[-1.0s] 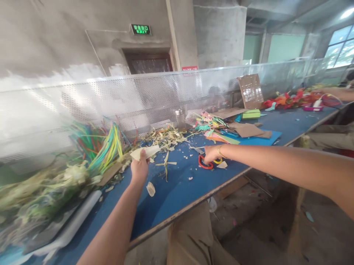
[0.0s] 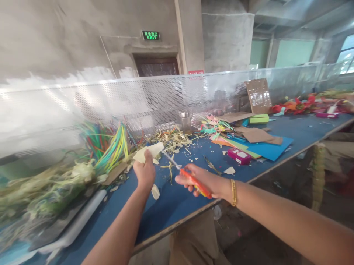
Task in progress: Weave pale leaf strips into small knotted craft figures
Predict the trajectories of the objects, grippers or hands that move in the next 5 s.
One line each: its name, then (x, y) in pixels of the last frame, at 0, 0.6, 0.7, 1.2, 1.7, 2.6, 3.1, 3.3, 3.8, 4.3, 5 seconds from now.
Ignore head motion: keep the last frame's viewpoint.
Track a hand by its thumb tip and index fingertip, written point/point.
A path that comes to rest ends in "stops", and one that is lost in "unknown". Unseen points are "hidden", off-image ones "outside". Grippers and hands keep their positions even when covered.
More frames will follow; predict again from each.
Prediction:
red and yellow handled scissors: (187, 175) (176, 173) (177, 173) (184, 173) (177, 178) (179, 178) (191, 164) (205, 159) (214, 159) stops
large pale husk leaf: (149, 152) (151, 153) (151, 153) (149, 153) (151, 155) (158, 153) (135, 155) (126, 176) stops
small pale husk piece: hidden hidden hidden hidden hidden hidden hidden hidden hidden (172, 149) (167, 160)
left hand: (148, 150)/(152, 157) (156, 151)/(155, 162) (157, 151)/(156, 162) (155, 150)/(155, 159) (155, 150)/(158, 160) (162, 152)/(157, 162) (142, 148)/(142, 158) (135, 152)/(143, 156) (149, 153)/(149, 154) (157, 152)/(157, 156) (170, 156)/(167, 161)
right hand: (176, 181)/(182, 177) (163, 172)/(170, 166) (165, 172)/(172, 166) (173, 173)/(178, 169) (163, 180)/(170, 175) (167, 179)/(173, 174) (182, 164)/(189, 160) (204, 156)/(208, 151) (190, 154)/(195, 156) (175, 147)/(174, 149) (169, 156)/(171, 157)

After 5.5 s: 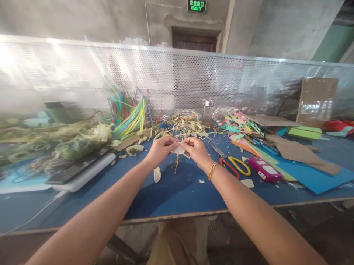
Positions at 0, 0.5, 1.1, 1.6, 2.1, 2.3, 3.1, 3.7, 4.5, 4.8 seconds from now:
left hand: (181, 144)/(179, 144) (178, 144)/(176, 143) (179, 145)/(174, 149) (180, 147)/(178, 150) (181, 149)/(178, 151) (179, 149)/(176, 151) (178, 148)/(175, 146) (179, 149)/(176, 148) (178, 148)/(172, 150) (178, 148)/(176, 146)

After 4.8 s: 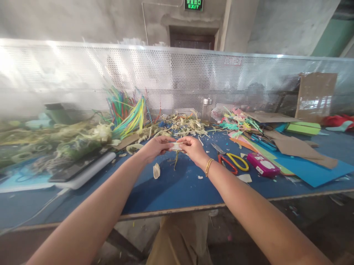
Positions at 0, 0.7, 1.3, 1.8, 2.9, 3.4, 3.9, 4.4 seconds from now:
small pale husk piece: (176, 146) (177, 147) (177, 147) (176, 144) (175, 146) (176, 145) (176, 144) (186, 137)
left hand: (176, 146)/(174, 143) (177, 146)/(175, 144) (178, 147)/(174, 145) (176, 145)/(175, 142) (177, 144)/(175, 145) (177, 147)/(176, 146) (174, 142)/(173, 142) (181, 154)/(175, 153)
right hand: (179, 146)/(178, 143) (178, 146)/(179, 144) (177, 146)/(179, 145) (180, 146)/(178, 143) (177, 145)/(177, 146) (177, 146)/(176, 146) (180, 145)/(179, 147) (186, 139)/(186, 140)

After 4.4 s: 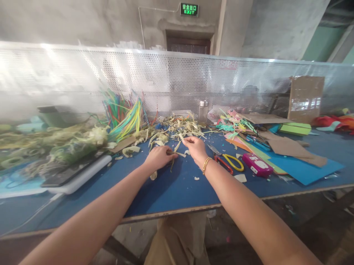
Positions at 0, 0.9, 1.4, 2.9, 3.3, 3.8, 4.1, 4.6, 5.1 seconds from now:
small pale husk piece: (183, 139) (180, 144) (179, 143) (180, 143) (179, 143) (177, 144) (178, 142) (177, 139) (170, 132)
knotted cross-shaped husk figure: (175, 152) (173, 147) (173, 148) (173, 150) (170, 150) (164, 147) (162, 144) (159, 140) (158, 134)
left hand: (178, 156)/(172, 155) (177, 147)/(176, 148) (176, 146)/(174, 149) (176, 148)/(173, 153) (175, 149)/(171, 152) (174, 149)/(170, 152) (175, 148)/(170, 152) (173, 144)/(172, 146) (168, 140)/(166, 141)
right hand: (182, 141)/(182, 142) (176, 145)/(177, 145) (176, 146)/(178, 148) (174, 147)/(176, 147) (173, 148)/(175, 148) (184, 132)/(185, 134) (182, 131)/(181, 131) (176, 117)/(177, 119) (172, 129)/(172, 130)

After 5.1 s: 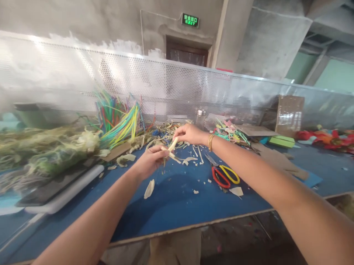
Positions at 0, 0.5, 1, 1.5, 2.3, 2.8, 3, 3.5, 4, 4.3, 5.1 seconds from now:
small pale husk piece: (173, 145) (159, 136) (179, 149) (175, 145) (172, 144) (174, 149) (174, 147) (175, 153) (176, 165) (178, 148) (183, 153)
knotted cross-shaped husk figure: (169, 154) (157, 146) (175, 156) (172, 154) (168, 153) (170, 158) (171, 156) (172, 159) (176, 169) (174, 157) (177, 158)
long thin husk scrap: (188, 160) (188, 175) stops
left hand: (171, 153)/(168, 153) (157, 144)/(156, 143) (176, 158)/(172, 158) (173, 155)/(171, 155) (169, 154)/(171, 153) (170, 157)/(171, 158) (172, 156)/(169, 156) (174, 157)/(168, 160) (181, 168)/(178, 170) (176, 155)/(171, 158) (178, 158)/(175, 159)
right hand: (174, 141)/(174, 142) (228, 126)/(229, 126) (205, 121)/(211, 124) (189, 121)/(194, 126) (196, 140)/(195, 136) (176, 158)/(174, 157) (178, 154)/(180, 157) (177, 157)/(177, 160) (179, 159)/(180, 160) (177, 159)/(178, 160) (178, 155)/(179, 156)

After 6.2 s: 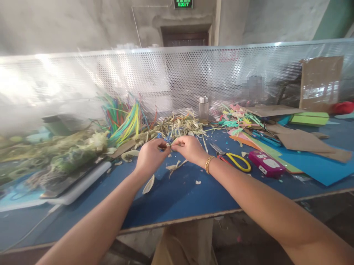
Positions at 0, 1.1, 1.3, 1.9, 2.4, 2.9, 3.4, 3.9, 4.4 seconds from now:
small pale husk piece: (170, 146) (173, 136) (175, 137) (177, 142) (176, 145) (175, 149) (178, 155) (176, 156) (174, 156)
knotted cross-shaped husk figure: (169, 149) (170, 145) (171, 147) (174, 153) (173, 158) (174, 160) (176, 165) stops
left hand: (170, 149)/(167, 151) (172, 142)/(168, 146) (174, 145)/(170, 148) (172, 152)/(172, 152) (173, 147)/(172, 154) (176, 158)/(174, 154) (180, 160)/(176, 161) (177, 155)/(173, 157) (177, 157)/(172, 157)
right hand: (172, 148)/(172, 149) (172, 143)/(171, 144) (172, 147)/(173, 146) (175, 152)/(177, 151) (174, 157)/(177, 157) (176, 153)/(178, 154) (174, 143)/(176, 149) (175, 152)/(176, 153) (177, 153)/(177, 156)

